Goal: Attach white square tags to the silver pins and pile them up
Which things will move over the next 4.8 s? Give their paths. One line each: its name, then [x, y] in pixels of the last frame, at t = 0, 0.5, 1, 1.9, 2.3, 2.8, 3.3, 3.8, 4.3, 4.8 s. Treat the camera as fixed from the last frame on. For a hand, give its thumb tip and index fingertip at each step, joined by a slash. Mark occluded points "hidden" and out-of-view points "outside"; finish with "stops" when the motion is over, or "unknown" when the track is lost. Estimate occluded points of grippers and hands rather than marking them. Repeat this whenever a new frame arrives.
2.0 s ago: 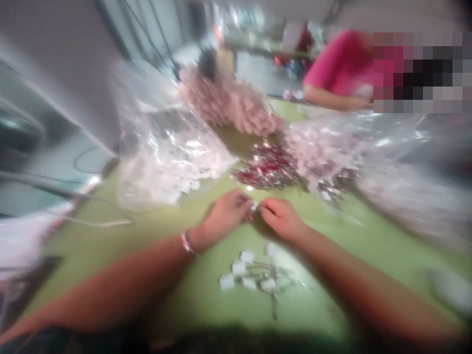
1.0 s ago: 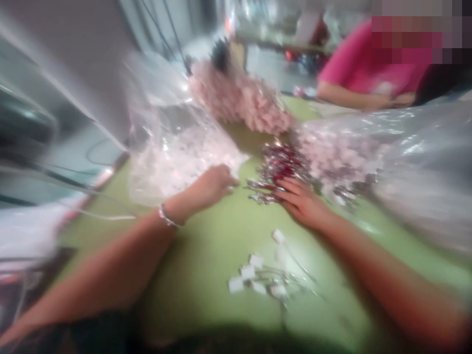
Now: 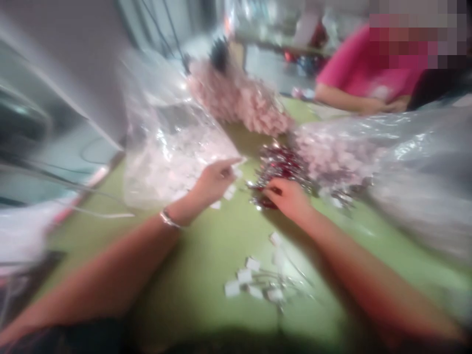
white square tag: [235, 167] [252, 193] [257, 199] [254, 249] stops
silver pin: [263, 194] [265, 203] [271, 204] [272, 250] [272, 250] [272, 250] [272, 250] [272, 250] hidden hidden
white square tag: hidden hidden hidden [231, 187] [237, 190] [244, 181] [254, 195] [254, 199] [255, 198] [260, 204]
left hand: [236, 178]/[243, 166] [254, 191]/[256, 191] [259, 201]/[259, 195] [234, 188]/[229, 186] [236, 192]/[236, 188] [246, 183]/[241, 187] [257, 196]/[258, 192] [259, 201]/[258, 197] [258, 197]/[259, 195] [264, 206]/[258, 204]
right hand: [265, 191]/[265, 195] [269, 206]/[268, 212] [271, 208]/[272, 217] [279, 214]/[278, 222] [267, 202]/[265, 205] [272, 198]/[270, 201] [274, 199]/[269, 202] [275, 200]/[272, 204] [276, 203]/[273, 211] [276, 211]/[271, 216]

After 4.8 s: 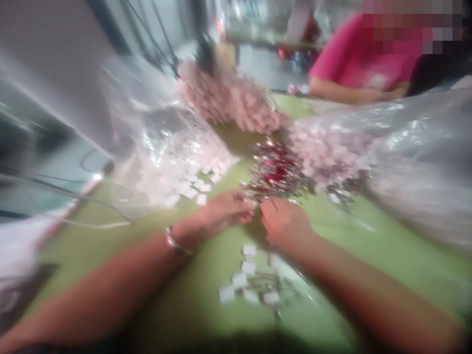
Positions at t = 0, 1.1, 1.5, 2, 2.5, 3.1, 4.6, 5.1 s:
white square tag: [253, 205] [249, 224] [243, 256] stops
silver pin: [260, 205] [258, 228] [261, 258] [261, 258] [261, 258] [261, 258] hidden hidden
white square tag: hidden hidden [221, 200] [231, 188] [243, 198] [246, 202] [243, 237] [240, 241]
silver pin: hidden hidden [268, 203] [270, 201] [267, 201] [263, 205] [257, 237] [257, 238]
left hand: [256, 206]/[251, 204] [251, 226]/[249, 220] [223, 200]/[226, 196] [233, 191]/[234, 187] [245, 205]/[250, 193] [247, 201]/[250, 196] [223, 179]/[222, 179] [217, 177]/[220, 175]
right hand: [270, 210]/[265, 216] [257, 230]/[266, 238] [271, 206]/[271, 211] [274, 203]/[273, 207] [273, 205]/[273, 207] [269, 207]/[265, 212] [256, 230]/[261, 239] [266, 203]/[267, 206]

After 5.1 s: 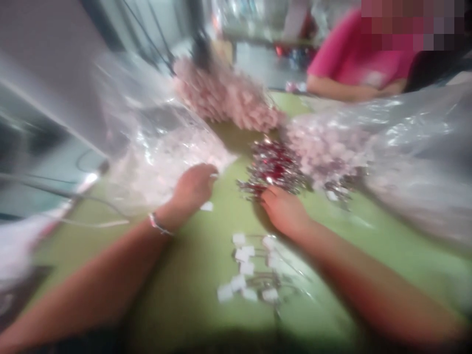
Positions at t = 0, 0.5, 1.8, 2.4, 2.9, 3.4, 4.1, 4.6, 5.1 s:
white square tag: [215, 176] [242, 196] [251, 213] [252, 242] stops
silver pin: [260, 196] [258, 200] [265, 216] [268, 248] [268, 248] hidden hidden hidden hidden
white square tag: hidden hidden hidden [208, 173] [210, 181] [244, 195] [247, 201] [251, 201] [248, 205]
silver pin: hidden hidden hidden [267, 199] [257, 198] [258, 199] [257, 208] [261, 208] [256, 207]
left hand: [215, 176]/[218, 174] [244, 197]/[246, 191] [235, 190]/[239, 185] [205, 188]/[208, 191] [217, 185]/[214, 185] [246, 197]/[248, 190] [248, 202]/[251, 197] [249, 202]/[252, 200] [251, 209]/[252, 207]
right hand: [265, 201]/[265, 204] [263, 203]/[262, 211] [260, 220]/[264, 231] [273, 200]/[274, 204] [259, 206]/[259, 207] [261, 202]/[260, 206] [260, 211]/[263, 220] [257, 208]/[262, 215] [259, 212]/[261, 222]

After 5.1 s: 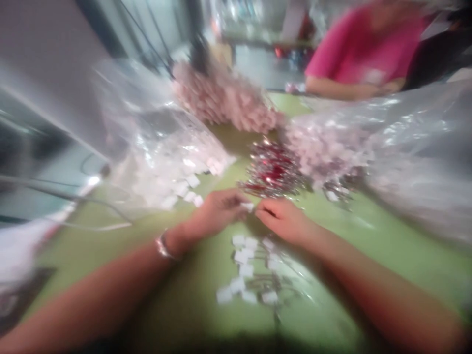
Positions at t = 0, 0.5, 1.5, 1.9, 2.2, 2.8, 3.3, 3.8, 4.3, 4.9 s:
white square tag: [248, 206] [250, 232] [250, 232] [250, 232] [250, 232] [250, 232] [250, 232] [250, 232] hidden hidden
silver pin: [257, 208] [267, 235] [267, 235] [267, 235] [267, 235] [267, 235] [267, 235] hidden hidden hidden
white square tag: hidden hidden hidden [217, 204] [232, 205] [244, 200] [248, 206] [250, 213] [247, 238] [247, 238]
silver pin: hidden hidden [268, 199] [266, 199] [261, 205] [259, 206] [260, 211] [258, 216] [264, 242] [264, 242]
white square tag: hidden hidden hidden hidden hidden hidden hidden hidden [217, 186] [214, 198]
left hand: [251, 210]/[252, 208] [192, 202]/[208, 197] [220, 203]/[218, 210] [218, 197]/[218, 190] [229, 204]/[234, 206] [246, 201]/[241, 199] [249, 207]/[247, 203] [249, 211]/[246, 210] [218, 192]/[220, 195] [215, 202]/[213, 199]
right hand: [259, 213]/[261, 223] [267, 219]/[275, 229] [272, 205]/[273, 209] [269, 205]/[272, 215] [266, 210]/[267, 217] [266, 208]/[266, 217] [267, 216]/[269, 224] [258, 218]/[260, 227] [260, 200]/[259, 199] [270, 206]/[269, 208]

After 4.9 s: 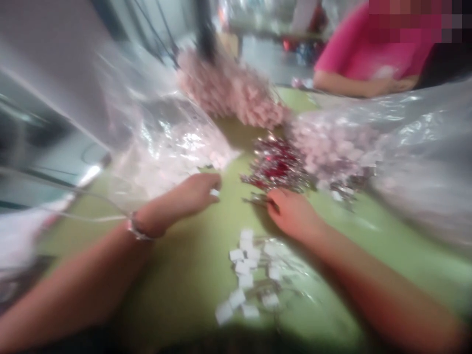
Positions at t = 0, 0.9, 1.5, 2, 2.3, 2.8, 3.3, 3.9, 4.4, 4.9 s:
white square tag: [215, 193] [246, 207] [247, 219] [248, 230] [248, 230] [248, 230] [248, 230] [248, 230] hidden hidden
silver pin: [262, 200] [257, 208] [254, 216] hidden hidden hidden hidden hidden hidden hidden
white square tag: hidden hidden hidden hidden hidden [215, 184] [227, 195] [242, 200] [249, 210] [247, 230]
silver pin: hidden hidden hidden [252, 206] [253, 205] [264, 198] [260, 200] [255, 207] [257, 214] [266, 237]
left hand: [215, 197]/[214, 194] [248, 206]/[248, 205] [251, 219]/[250, 220] [194, 160]/[188, 153] [207, 168]/[202, 166] [219, 188]/[213, 192] [231, 191]/[229, 193] [244, 194]/[241, 199] [252, 204]/[247, 208] [213, 210]/[213, 205]
right hand: [271, 204]/[270, 205] [261, 211]/[262, 220] [257, 219]/[262, 229] [257, 215]/[260, 223] [263, 207]/[265, 212] [270, 204]/[271, 206] [266, 207]/[269, 218] [262, 213]/[262, 225] [259, 216]/[261, 227] [284, 190]/[285, 201]

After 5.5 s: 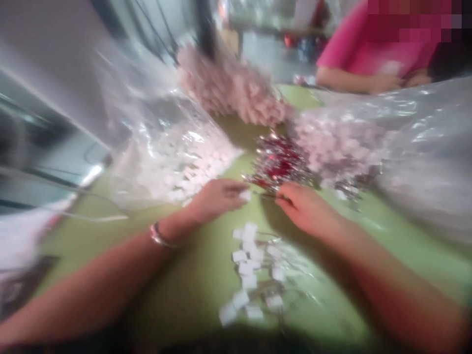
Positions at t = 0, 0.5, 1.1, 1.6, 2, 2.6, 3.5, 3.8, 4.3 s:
white square tag: [245, 196] [243, 196] [246, 197] [247, 196] [247, 201] [250, 220] [248, 225] stops
silver pin: [271, 195] [267, 197] [262, 203] [263, 202] [264, 202] [262, 220] [265, 233] stops
white square tag: hidden hidden hidden hidden hidden hidden [213, 188] [234, 186] [248, 199]
left hand: [248, 199]/[248, 188] [247, 202]/[248, 193] [247, 202]/[249, 195] [248, 198]/[249, 194] [250, 206]/[250, 199] [247, 210]/[247, 197] [210, 190]/[210, 193] [235, 188]/[237, 187] [251, 204]/[249, 196]
right hand: [279, 198]/[279, 203] [275, 204]/[274, 207] [269, 208]/[266, 213] [272, 204]/[272, 210] [271, 207]/[271, 212] [260, 221]/[265, 228] [270, 204]/[267, 206] [266, 204]/[266, 212] [267, 207]/[266, 219]

